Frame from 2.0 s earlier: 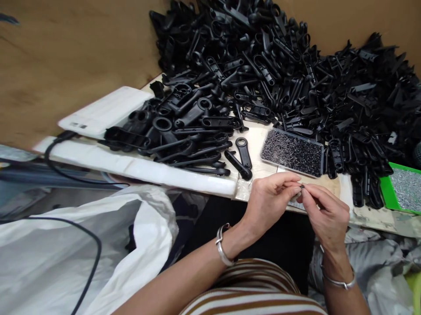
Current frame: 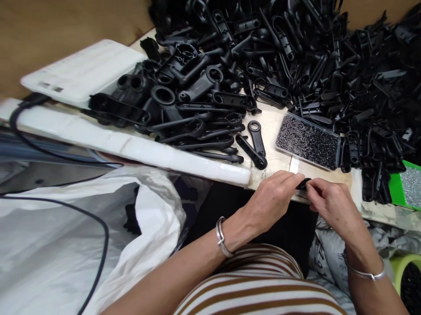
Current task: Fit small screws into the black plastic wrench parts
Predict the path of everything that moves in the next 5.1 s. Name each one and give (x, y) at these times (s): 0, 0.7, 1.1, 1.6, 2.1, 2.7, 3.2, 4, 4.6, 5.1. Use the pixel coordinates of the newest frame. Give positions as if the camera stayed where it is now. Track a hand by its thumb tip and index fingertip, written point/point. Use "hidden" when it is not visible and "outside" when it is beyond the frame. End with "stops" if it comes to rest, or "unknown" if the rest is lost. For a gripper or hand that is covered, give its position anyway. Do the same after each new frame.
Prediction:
black plastic wrench part: (303, 184) (297, 185) (297, 183) (315, 191) (331, 202) (394, 175) hidden hidden hidden hidden
black plastic wrench part: (251, 151) (251, 151) (251, 151) (251, 151) (251, 151) (258, 161) (291, 164) (295, 194) (306, 187) (309, 189)
left hand: (294, 187)/(303, 185) (291, 187)/(303, 179) (292, 187)/(301, 179) (308, 197)/(317, 194) (316, 214)/(326, 204) (259, 153)/(264, 156) (298, 165)/(302, 159) (311, 176)/(308, 189) (303, 191)/(314, 188) (307, 192)/(316, 190)
right hand: (308, 186)/(310, 200) (311, 192)/(304, 197) (310, 184)/(310, 183) (320, 191)/(320, 181) (341, 198)/(337, 176) (396, 178)/(395, 164) unknown

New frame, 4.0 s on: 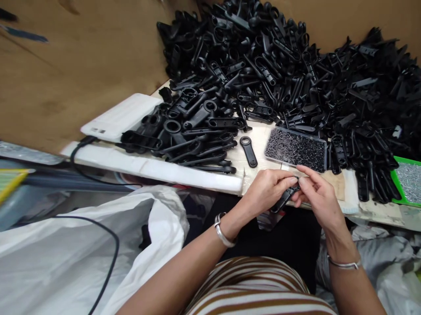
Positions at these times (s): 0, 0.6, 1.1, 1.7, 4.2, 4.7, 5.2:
black plastic wrench part: (285, 198) (296, 191) (297, 192) (296, 187) hidden hidden (295, 185)
left hand: (295, 178)/(296, 191) (292, 194)/(301, 190) (294, 194)/(302, 192) (289, 189)/(297, 186) unknown
right hand: (300, 178)/(296, 168) (308, 185)/(302, 176) (306, 184)/(304, 180) (317, 180)/(309, 179) unknown

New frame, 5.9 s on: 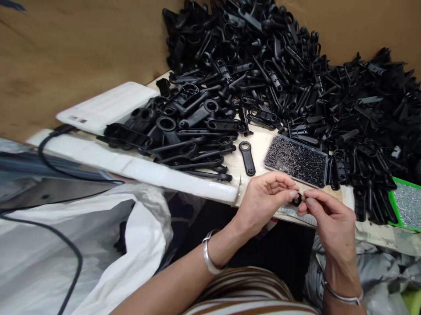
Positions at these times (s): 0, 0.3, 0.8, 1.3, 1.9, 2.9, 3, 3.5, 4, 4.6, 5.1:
black plastic wrench part: (292, 199) (292, 199) hidden hidden (289, 197) (293, 196) (293, 196) (288, 190) stops
small screw: (303, 196) (305, 198) (304, 199) (304, 199) (305, 196) (300, 197) (305, 197) (312, 207) (314, 210) (299, 210) (297, 208)
left hand: (301, 195)/(295, 188) (305, 196)/(296, 191) (310, 203)/(300, 196) (308, 204)/(302, 200) (283, 195)/(287, 196) (283, 201)/(289, 201) (283, 200)/(288, 201) (293, 209)/(286, 215) (293, 215)/(289, 218) (301, 209)/(290, 206) (302, 210)/(291, 206)
right hand: (308, 199)/(305, 194) (307, 201)/(309, 198) (305, 202)/(309, 199) (308, 205)/(304, 201) (309, 198)/(307, 199) (306, 201)/(300, 202) (310, 201)/(305, 202) (314, 210)/(312, 212) (314, 213)/(315, 212) (299, 214)/(302, 213) (297, 212)/(299, 211)

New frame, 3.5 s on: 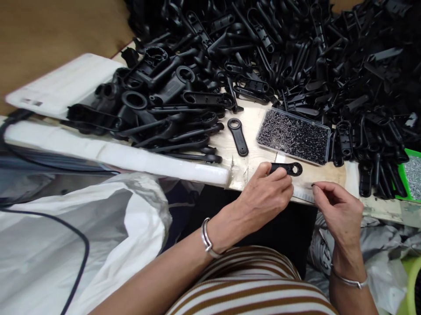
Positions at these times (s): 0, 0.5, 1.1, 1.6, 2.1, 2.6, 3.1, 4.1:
small screw: (312, 186) (314, 188) (296, 188) (294, 186) (292, 186) (291, 188) (300, 177) (295, 175)
left hand: (291, 188)/(284, 195) (291, 194)/(287, 197) (297, 187)/(286, 185) (298, 188)/(286, 185) (295, 190)/(289, 189) (290, 193)/(293, 189) (273, 179)/(276, 181) (276, 188)/(288, 181)
right hand: (314, 188)/(312, 190) (314, 191)/(315, 190) (297, 193)/(300, 191) (295, 191)/(296, 189) (297, 191)/(292, 188) (297, 190)/(293, 193) (305, 179)/(301, 183) (297, 179)/(294, 183)

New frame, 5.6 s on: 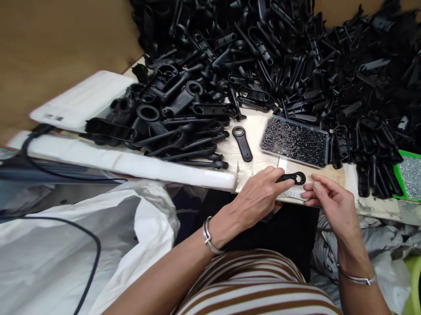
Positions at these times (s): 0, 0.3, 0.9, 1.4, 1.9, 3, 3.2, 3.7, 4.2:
black plastic wrench part: (291, 179) (294, 180) (312, 192) (353, 182) (358, 181) stops
black plastic wrench part: (243, 144) (243, 144) (243, 144) (243, 144) (235, 136) (282, 174) (285, 173) (289, 175) (289, 175)
left hand: (275, 187)/(291, 185) (276, 192)/(301, 185) (294, 203)/(313, 193) (228, 148)/(237, 152) (247, 151)/(245, 160) (273, 172)/(281, 175) (273, 172)/(278, 175) (282, 141)/(282, 150) (296, 148)/(294, 157)
right hand: (313, 182)/(310, 176) (314, 183)/(310, 172) (331, 179)/(323, 165) (359, 173)/(352, 162) (374, 180)/(367, 170) (323, 173)/(314, 169) (332, 168)/(327, 164) (309, 156)/(311, 161) (315, 152)/(311, 156)

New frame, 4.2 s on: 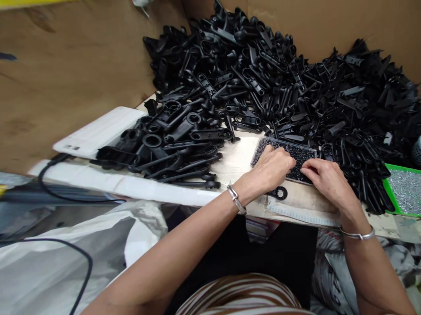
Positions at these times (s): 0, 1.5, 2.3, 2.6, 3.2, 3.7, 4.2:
black plastic wrench part: (276, 192) (276, 192) (276, 192) (276, 192) (271, 193) (277, 201) (275, 200)
small screw: hidden (292, 174) (291, 182) (294, 182) (299, 189) (290, 201) hidden
left hand: (286, 166)/(285, 175) (287, 171)/(286, 165) (290, 185)/(290, 174) (289, 184)/(290, 177) (267, 194)/(272, 191) (267, 205)/(274, 202) (269, 205)/(273, 205)
right hand: (304, 168)/(302, 173) (292, 174)/(295, 169) (293, 186)/(292, 179) (295, 185)/(293, 182) (299, 191)/(298, 193) (293, 203)/(291, 207) (285, 204)/(285, 210)

